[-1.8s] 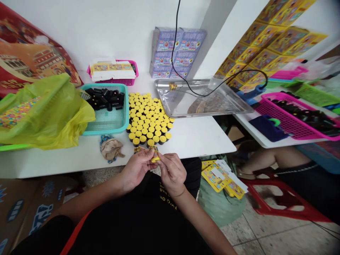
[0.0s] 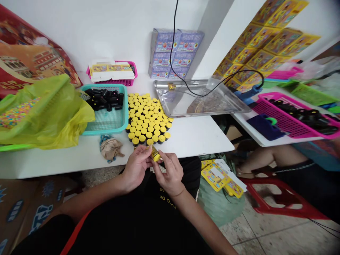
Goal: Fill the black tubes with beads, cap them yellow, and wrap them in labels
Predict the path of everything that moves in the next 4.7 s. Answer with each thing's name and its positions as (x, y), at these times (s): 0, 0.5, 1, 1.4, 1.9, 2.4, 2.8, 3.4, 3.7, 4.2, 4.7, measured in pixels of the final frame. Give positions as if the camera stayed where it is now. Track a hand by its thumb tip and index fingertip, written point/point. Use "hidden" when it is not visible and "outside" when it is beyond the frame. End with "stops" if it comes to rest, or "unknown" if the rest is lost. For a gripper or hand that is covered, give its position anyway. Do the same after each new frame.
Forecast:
left hand: (153, 147)/(150, 152) (154, 146)/(155, 149) (156, 150)/(157, 154) (155, 146)/(157, 151) (155, 147)/(156, 152) (157, 149)/(157, 153) (156, 150)/(155, 154) (159, 149)/(159, 154) (159, 148)/(160, 151) (157, 147)/(159, 152) (161, 152)/(159, 153)
right hand: (157, 162)/(159, 151) (158, 160)/(159, 152) (160, 161)/(158, 156) (160, 160)/(158, 152) (160, 161)/(158, 156) (160, 160)/(159, 155) (159, 161)/(157, 154) (162, 161)/(161, 155) (164, 161)/(161, 155) (163, 161)/(162, 154) (160, 162)/(163, 155)

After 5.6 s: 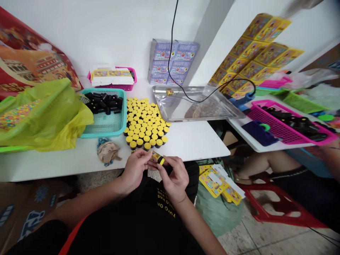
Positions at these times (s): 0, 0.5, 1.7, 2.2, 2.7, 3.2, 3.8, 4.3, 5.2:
labeled tube with yellow cap: (158, 159) (159, 164) (162, 164) (158, 158) (166, 157) (164, 157) (164, 153) stops
left hand: (155, 153)/(150, 155) (163, 164)/(161, 155) (162, 158)/(158, 159) (156, 155)/(151, 153) unknown
right hand: (161, 165)/(163, 158) (165, 165)/(164, 157) (159, 168)/(163, 161) (154, 164)/(159, 154) (158, 165)/(170, 152) (163, 166)/(169, 152) (166, 161)/(166, 152) (165, 160)/(166, 151) (166, 161)/(164, 155)

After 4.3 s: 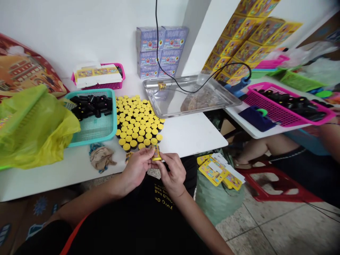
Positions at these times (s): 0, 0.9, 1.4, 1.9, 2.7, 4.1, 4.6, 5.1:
labeled tube with yellow cap: (156, 154) (157, 156) (156, 159) (156, 158) (157, 163) (161, 149) (164, 115) (162, 114)
left hand: (157, 148)/(156, 153) (160, 154)/(159, 157) (159, 154)/(158, 156) (161, 155)/(159, 156) (159, 151)/(158, 157) (147, 145)/(154, 158) (109, 160)/(104, 151) (108, 157)/(109, 154)
right hand: (159, 161)/(159, 153) (161, 162)/(158, 156) (161, 162)/(159, 157) (162, 162)/(158, 159) (162, 161)/(161, 158) (163, 149)/(164, 146) (166, 111)/(169, 111) (172, 142)/(175, 143)

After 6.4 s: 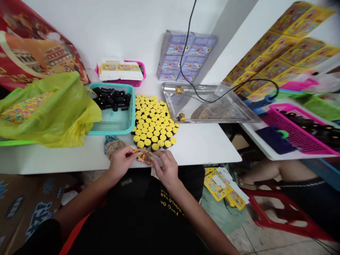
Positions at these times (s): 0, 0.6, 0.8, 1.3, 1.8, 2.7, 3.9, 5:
black tube with yellow cap: (155, 147) (155, 147) (155, 147) (155, 147) (153, 158) (153, 159) (157, 158) (158, 157)
yellow printed label sleeve: (143, 154) (147, 156) (146, 155) (143, 154) (144, 155) (147, 162) (149, 164) (149, 161)
left hand: (140, 152)/(133, 159) (144, 158)/(141, 164) (144, 158)/(139, 162) (141, 158)/(136, 163) (145, 159)/(140, 162) (151, 165)/(151, 160) (151, 160)/(150, 160) (150, 156)/(151, 158)
right hand: (152, 158)/(152, 152) (157, 154)/(159, 157) (153, 150)/(160, 148) (150, 147)/(155, 148) (155, 154)/(163, 155) (155, 151)/(163, 154) (160, 151)/(166, 154) (164, 151)/(169, 155)

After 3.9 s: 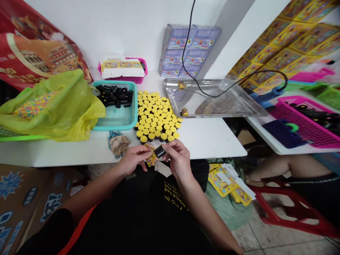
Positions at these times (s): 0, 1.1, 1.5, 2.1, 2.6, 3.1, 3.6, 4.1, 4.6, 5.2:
left hand: (154, 153)/(153, 154) (153, 149)/(154, 152) (154, 150)/(155, 150) (154, 149)/(155, 152) (154, 148)/(154, 151) (155, 148)/(155, 150) (157, 152)/(158, 156) (156, 151)/(158, 155) (158, 153)/(160, 156) (158, 154)/(160, 157)

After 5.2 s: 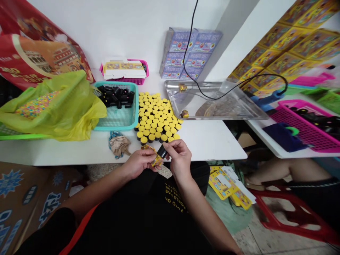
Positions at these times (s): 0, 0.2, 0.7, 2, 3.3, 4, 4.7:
black tube with yellow cap: (163, 151) (166, 148) (164, 151) (164, 153) (165, 150) (170, 147) (173, 170)
yellow printed label sleeve: (157, 160) (158, 160) (158, 157) (158, 162) (158, 154) stops
left hand: (159, 155)/(160, 158) (160, 157)/(159, 158) (160, 156)/(161, 154) (161, 157)/(160, 158) (162, 151)/(163, 153) stops
right hand: (165, 143)/(170, 147) (170, 141)/(173, 146) (167, 144)/(172, 147) (161, 148)/(169, 150) (167, 143)/(172, 146) (176, 140)/(178, 145) (169, 161)/(168, 152)

